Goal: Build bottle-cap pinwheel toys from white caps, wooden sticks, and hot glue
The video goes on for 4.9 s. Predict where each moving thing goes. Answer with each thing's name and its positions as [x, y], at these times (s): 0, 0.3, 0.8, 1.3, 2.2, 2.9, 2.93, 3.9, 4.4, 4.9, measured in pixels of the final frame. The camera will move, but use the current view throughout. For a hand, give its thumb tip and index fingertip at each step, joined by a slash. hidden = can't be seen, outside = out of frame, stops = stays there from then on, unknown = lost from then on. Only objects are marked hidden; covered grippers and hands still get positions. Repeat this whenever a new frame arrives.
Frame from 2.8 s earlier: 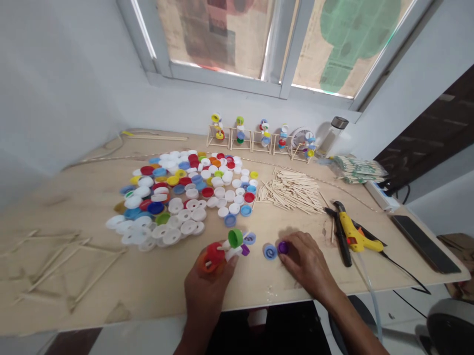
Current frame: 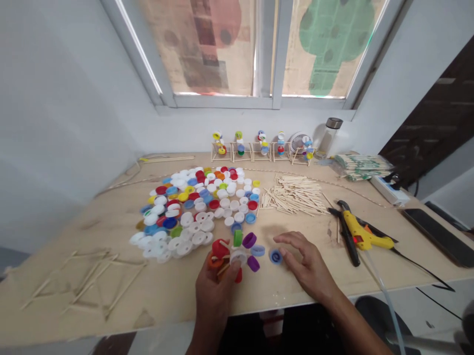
multicolored bottle-cap pinwheel: [238, 257] [240, 262] [254, 279] [265, 275] [255, 283] [238, 253] [237, 253] [234, 255] [233, 254] [233, 258]
purple bottle cap: [250, 241] [251, 243] [269, 261] [281, 258] [272, 265] [249, 236] [249, 236] [246, 237] [244, 236] [246, 241]
thin wooden stick: hidden hidden hidden hidden hidden hidden hidden hidden [286, 222] [278, 253]
left hand: [241, 258]/[226, 242] [242, 263]/[233, 249] [257, 282]/[243, 257] [258, 294]/[244, 260] [259, 298]/[255, 277] [238, 258]/[235, 252] [238, 258]/[235, 252] [234, 260]/[232, 250] [234, 259]/[230, 250] [232, 265]/[231, 257]
right hand: [280, 250]/[272, 242] [275, 263]/[272, 239] [262, 286]/[267, 239] [271, 274]/[277, 239] [261, 285]/[268, 244] [298, 215]/[293, 215] [297, 215]/[293, 215] [297, 212]/[296, 215] [296, 235]/[295, 234] [287, 266]/[282, 264]

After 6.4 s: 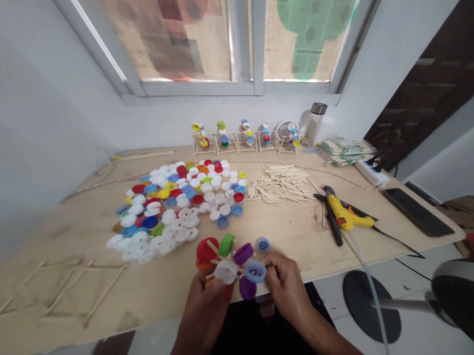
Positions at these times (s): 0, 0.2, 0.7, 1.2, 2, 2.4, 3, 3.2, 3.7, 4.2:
multicolored bottle-cap pinwheel: [227, 269] [216, 267] [222, 278] [201, 271] [224, 265] [222, 251] [215, 254] [216, 254] [216, 258] [230, 265]
purple bottle cap: [243, 253] [228, 250] [237, 267] [212, 254] [240, 248] [237, 231] [230, 233] [231, 234] [234, 234] [241, 238]
thin wooden stick: [257, 261] [255, 266] [254, 269] [244, 266] [262, 248] [270, 241] [251, 261] [242, 271] [241, 274] [245, 279]
left hand: [220, 276]/[216, 275] [213, 273]/[216, 262] [222, 277]/[225, 261] [196, 275]/[202, 249] [215, 273]/[219, 262] [218, 258]/[217, 247] [218, 262]/[214, 255] [221, 264]/[215, 257] [219, 265]/[213, 255] [224, 275]/[221, 260]
right hand: [266, 268]/[258, 276] [263, 263]/[256, 267] [258, 267]/[258, 282] [262, 297]/[249, 297] [257, 271]/[251, 279] [276, 259]/[271, 260] unknown

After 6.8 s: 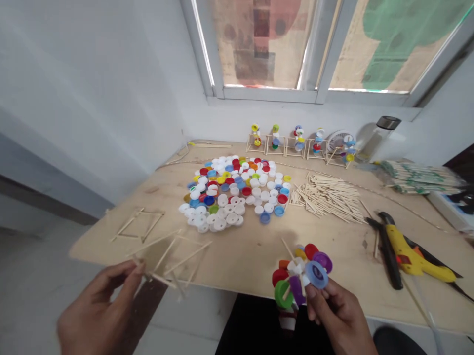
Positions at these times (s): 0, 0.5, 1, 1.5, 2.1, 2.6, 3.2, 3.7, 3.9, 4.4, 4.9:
multicolored bottle-cap pinwheel: [299, 273] [325, 269] [316, 260] [298, 269] [277, 260] [271, 253] [269, 246] stops
purple bottle cap: [322, 262] [354, 260] [342, 252] [317, 260] [290, 251] [277, 238] [274, 226] stops
thin wooden stick: [291, 254] [315, 246] [302, 241] [282, 250] [262, 247] [258, 244] [258, 239] stops
wooden stick stand: [174, 261] [263, 256] [265, 252] stops
left hand: [145, 267]/[146, 267] [241, 253]/[239, 254] [244, 253]/[241, 248] [240, 270]/[244, 263] [232, 250]/[235, 240] [239, 245]/[242, 233] [241, 241]/[245, 236] stops
right hand: [306, 284]/[309, 315] [334, 282]/[335, 314] [326, 276]/[332, 302] [310, 282]/[319, 307] [292, 272]/[297, 292] [286, 258]/[276, 263] [285, 250]/[272, 249] [285, 248]/[269, 245] [288, 248]/[272, 242] [294, 249]/[278, 235] [293, 252]/[279, 239]

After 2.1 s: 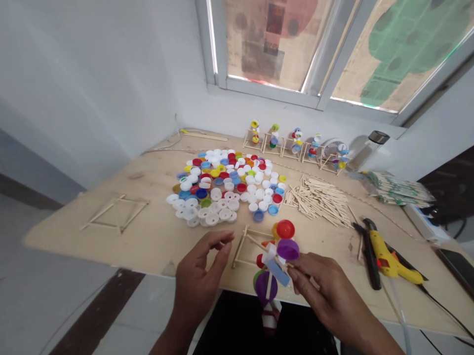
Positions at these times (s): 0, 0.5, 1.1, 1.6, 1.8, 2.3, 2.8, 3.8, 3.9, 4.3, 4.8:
multicolored bottle-cap pinwheel: [274, 258] [268, 251] [265, 244] stops
purple bottle cap: [288, 249] [275, 236] [272, 225] [270, 226] [270, 226] [269, 225] [270, 223] stops
left hand: [228, 247]/[230, 236] [235, 241]/[239, 230] [238, 237]/[241, 233] [239, 239]/[239, 234] stops
right hand: [290, 271]/[293, 290] [284, 257]/[273, 261] [282, 249]/[268, 247] [282, 247]/[265, 244] [285, 247]/[268, 241] [289, 248]/[275, 234] [288, 251]/[275, 238] [286, 250]/[279, 239] [288, 251]/[283, 239] [285, 249]/[289, 253] [286, 246]/[289, 259]

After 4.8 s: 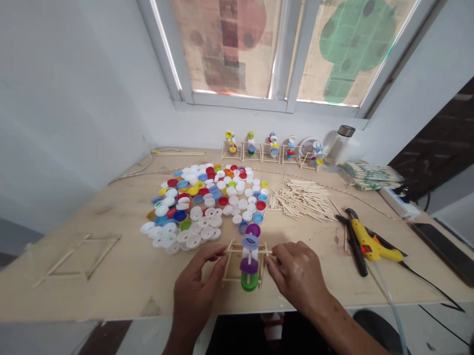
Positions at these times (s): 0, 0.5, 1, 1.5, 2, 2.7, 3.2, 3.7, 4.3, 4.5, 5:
multicolored bottle-cap pinwheel: [250, 254] [250, 255] [249, 253] [249, 254] [249, 253] [249, 254] [250, 255] [302, 241] [338, 201] [337, 184] [343, 166]
purple bottle cap: [253, 231] [252, 230] [252, 229] [252, 230] [252, 229] [251, 229] [254, 229] [306, 216] [344, 182] [342, 169] [347, 155]
thin wooden stick: [240, 251] [239, 252] [239, 251] [239, 252] [240, 251] [239, 251] [240, 252] [292, 236] [328, 199] hidden hidden
wooden stick stand: [243, 264] [243, 264] [243, 265] [244, 265] [244, 265] [243, 265] [245, 268] [289, 255] [326, 219] [327, 203] [336, 178]
left hand: [225, 259]/[223, 248] [224, 260]/[223, 248] [225, 260]/[224, 247] [227, 259]/[228, 250] [229, 259]/[232, 250] [230, 258]/[232, 251] [231, 261]/[231, 251] [284, 241]/[284, 235] [326, 200]/[321, 199] [329, 183]/[323, 182] [335, 164]/[332, 165]
right hand: [270, 254]/[275, 266] [271, 255]/[275, 267] [271, 255]/[274, 268] [273, 255]/[274, 269] [273, 255]/[274, 268] [270, 257]/[273, 266] [277, 257]/[277, 269] [330, 248]/[325, 258] [369, 217]/[365, 224] [378, 212]/[373, 220] [390, 215]/[383, 221]

